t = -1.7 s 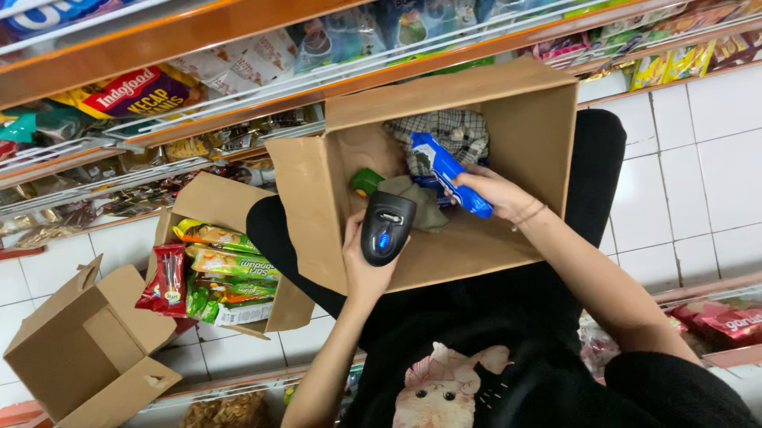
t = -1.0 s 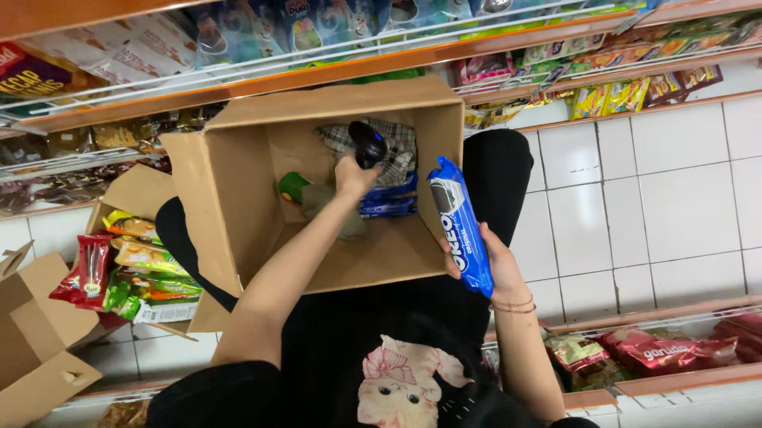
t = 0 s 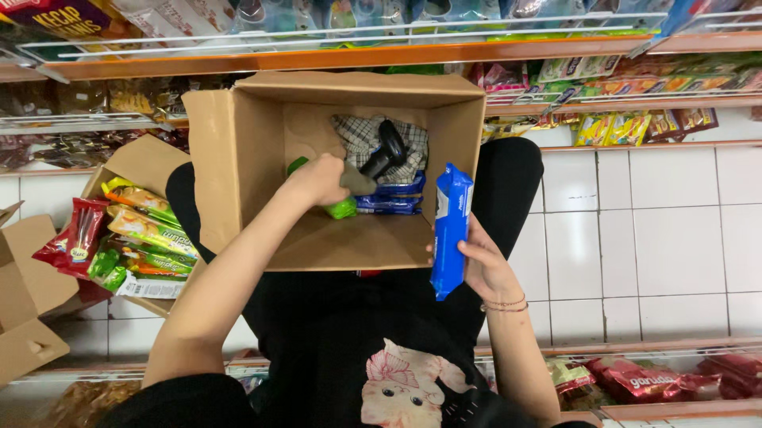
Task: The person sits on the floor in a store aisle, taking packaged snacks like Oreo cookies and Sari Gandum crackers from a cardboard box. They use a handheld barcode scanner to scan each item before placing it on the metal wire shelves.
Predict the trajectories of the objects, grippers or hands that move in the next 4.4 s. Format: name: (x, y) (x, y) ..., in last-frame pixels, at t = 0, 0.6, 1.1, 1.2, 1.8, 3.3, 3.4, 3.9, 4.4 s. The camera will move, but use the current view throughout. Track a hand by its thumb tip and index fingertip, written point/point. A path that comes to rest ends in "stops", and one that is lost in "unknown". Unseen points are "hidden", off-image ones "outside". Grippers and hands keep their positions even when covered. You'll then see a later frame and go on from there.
black handheld barcode scanner: (388, 147) (388, 147) (388, 147) (388, 147) hidden (377, 143) (377, 143) (345, 126) (345, 126)
blue Oreo Original pack: (450, 232) (403, 238) (398, 180) (404, 181) (369, 225) (482, 207) (485, 215) (481, 219) (432, 174)
olive green cloth: (354, 180) (367, 185) (396, 208) (401, 234) (320, 138) hidden hidden (368, 183) (368, 183)
black and white plaid cloth: (379, 144) (379, 144) (379, 144) (379, 144) (379, 144) (379, 144) (379, 144) (402, 124) (410, 202)
left hand: (343, 193)/(335, 182) (408, 227)/(372, 174) (389, 245)/(406, 217) (391, 269)/(412, 245) (343, 203)/(336, 154) (406, 159)/(405, 136) (404, 155)/(402, 139) (395, 139)/(389, 123) (431, 272)/(432, 218)
right hand: (460, 242)/(447, 210) (412, 220)/(411, 182) (413, 198)/(416, 155) (425, 190)/(426, 143) (392, 210)/(384, 199) (511, 205)/(481, 191) (511, 208)/(488, 192) (485, 205)/(490, 184) (428, 219)/(441, 170)

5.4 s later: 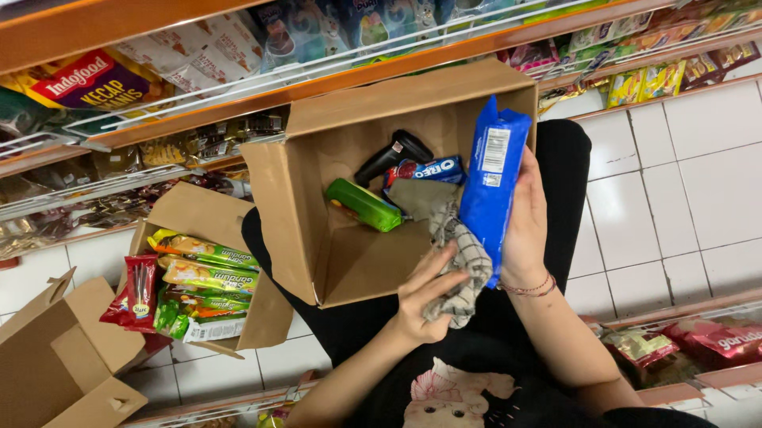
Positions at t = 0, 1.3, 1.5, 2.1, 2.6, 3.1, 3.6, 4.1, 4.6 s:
black handheld barcode scanner: (394, 151) (394, 151) (394, 151) (394, 151) (411, 137) (412, 153) (450, 157) (479, 281) (456, 348)
blue Oreo Original pack: (492, 190) (500, 204) (526, 194) (580, 207) (534, 218) (530, 228) (542, 237) (519, 254) (500, 262)
black and white plaid cloth: (460, 266) (462, 216) (468, 229) (406, 214) (395, 216) stops
left hand: (453, 312)/(465, 269) (471, 283)/(471, 239) (490, 298)/(493, 259) (420, 243)/(434, 205) (401, 184)/(390, 152) (394, 177)/(377, 156) (413, 198)/(404, 161) (432, 301)/(416, 268) (426, 329)/(412, 287)
right hand: (529, 174)/(502, 144) (497, 242)/(481, 198) (545, 226)/(500, 186) (643, 178)/(576, 164) (560, 209)/(526, 179) (543, 230)/(502, 200) (560, 253)/(498, 203) (525, 278)/(489, 244) (530, 247)/(476, 230)

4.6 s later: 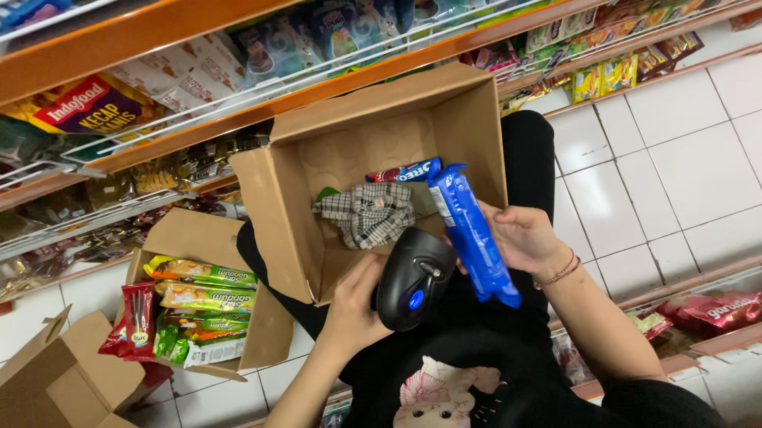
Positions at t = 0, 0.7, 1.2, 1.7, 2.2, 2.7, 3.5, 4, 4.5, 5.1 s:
black handheld barcode scanner: (414, 279) (374, 357) (348, 334) (259, 243) (243, 156) (247, 16) outside outside outside outside
blue Oreo Original pack: (473, 235) (488, 198) (460, 187) (424, 153) (410, 112) (415, 11) outside outside stops
left hand: (410, 306)/(393, 267) (421, 329)/(388, 262) (408, 305)/(365, 241) (357, 261)/(324, 195) (333, 216)/(318, 152) (347, 138)/(298, 50) outside outside outside (367, 71)/outside
right hand: (496, 217)/(449, 210) (492, 210)/(491, 173) (511, 191)/(525, 136) (511, 144)/(523, 118) (482, 96)/(504, 61) (506, 2)/outside outside outside outside outside

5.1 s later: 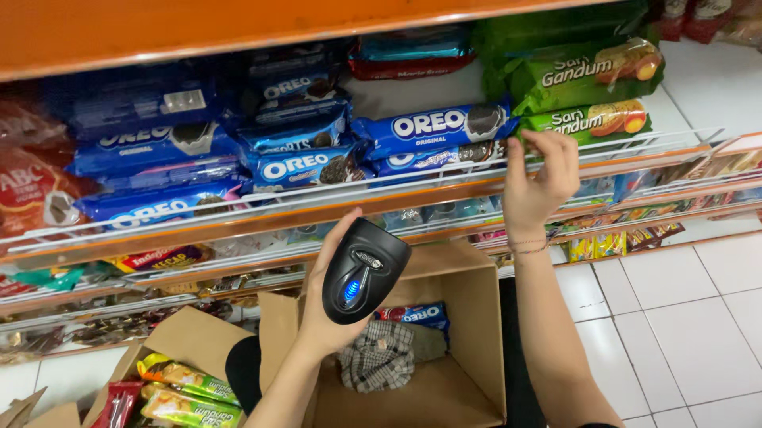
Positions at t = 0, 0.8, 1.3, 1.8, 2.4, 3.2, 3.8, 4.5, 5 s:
black handheld barcode scanner: (363, 271) (328, 362) (322, 370) (320, 365) (337, 391) outside (328, 406) outside (341, 410)
blue and red Oreo Red Velvet pack: (412, 315) (412, 315) (412, 315) (392, 312) (402, 364) (442, 392) (402, 421) (397, 399) (387, 358)
left hand: (383, 290)/(361, 221) (346, 378)/(334, 356) (336, 383)/(329, 368) (338, 381)/(324, 359) (358, 414)/(343, 388) outside/(383, 425) outside/(346, 397) outside/(335, 367) outside/(337, 361)
right hand: (513, 139)/(525, 133) (387, 320)/(380, 311) (419, 302)/(409, 286) (422, 316)/(420, 299) (449, 354)/(417, 357) (483, 369)/(443, 383) (451, 407)/(448, 368) (419, 400)/(400, 353) (437, 338)/(442, 300)

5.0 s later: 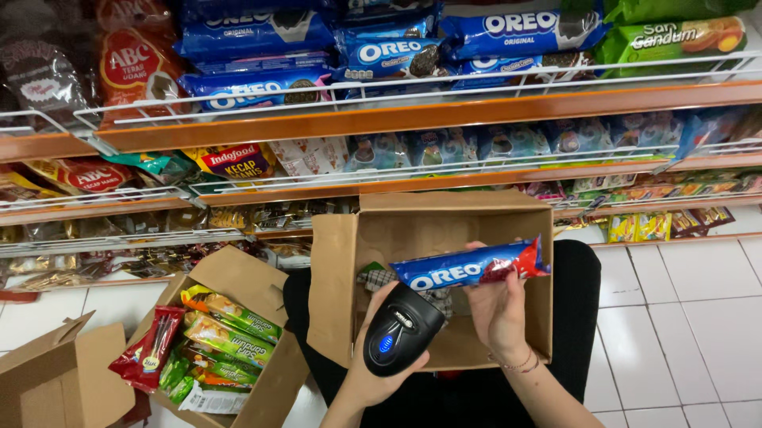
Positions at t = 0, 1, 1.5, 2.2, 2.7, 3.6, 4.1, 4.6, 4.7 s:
black handheld barcode scanner: (400, 331) (217, 247) (177, 147) (209, 142) (255, 191) (380, 307) (379, 306) stops
black and white plaid cloth: (379, 279) (379, 279) (379, 279) (379, 279) (379, 279) (379, 279) (393, 276) (425, 235) (450, 240)
blue and red Oreo Red Velvet pack: (469, 266) (312, 145) (269, 71) (273, 65) (266, 60) hidden hidden hidden hidden
left hand: (427, 356)/(398, 286) (270, 253)/(218, 176) (227, 158)/(183, 94) (250, 161)/(230, 138) (291, 205)/(213, 129) (404, 326)/(379, 282) (399, 321)/(378, 290) (397, 319)/(379, 295) (396, 318)/(380, 298)
right hand: (503, 271)/(508, 238) (396, 150)/(404, 136) (339, 84)/(347, 77) (341, 80)/(335, 68) (340, 97)/(334, 85) (412, 302)/(390, 264) (411, 297)/(405, 254) (439, 278)/(433, 247) (434, 291)/(440, 267)

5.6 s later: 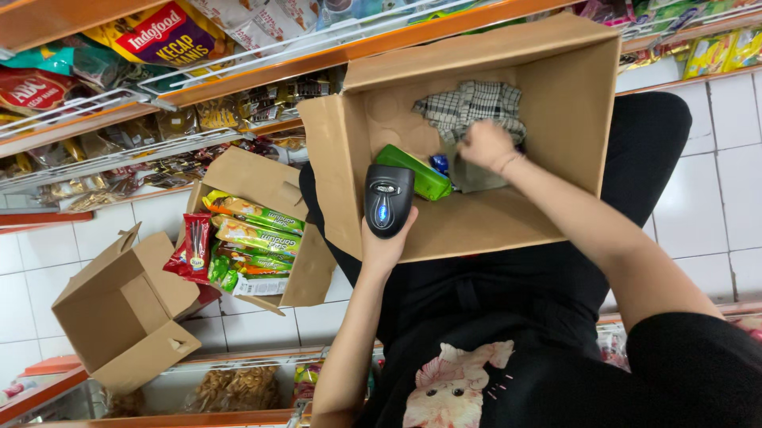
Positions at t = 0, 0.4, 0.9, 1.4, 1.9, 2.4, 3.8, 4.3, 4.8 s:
black handheld barcode scanner: (387, 200) (384, 199) (385, 200) (382, 201) (375, 200) (475, 229) (494, 195) (569, 170) (608, 123)
olive green cloth: (474, 172) (447, 106) (443, 123) stops
green Sari Gandum pack: (413, 171) (413, 171) (407, 172) (410, 179) (432, 170) (521, 152) (600, 220) outside outside
left hand: (416, 210)/(407, 202) (413, 208)/(402, 198) (412, 210)/(403, 203) (410, 211)/(401, 201) (406, 210)/(399, 198) (487, 251)/(481, 221) (549, 240)/(531, 136) (622, 220)/(609, 98) (662, 170)/(625, 11)
right hand: (461, 146)/(473, 146) (447, 123)/(458, 126) (430, 194)/(436, 177) (415, 196)/(428, 195) (455, 199)/(456, 159) (535, 197)/(566, 150) (611, 232)/(544, 215) (749, 155)/(744, 91) outside

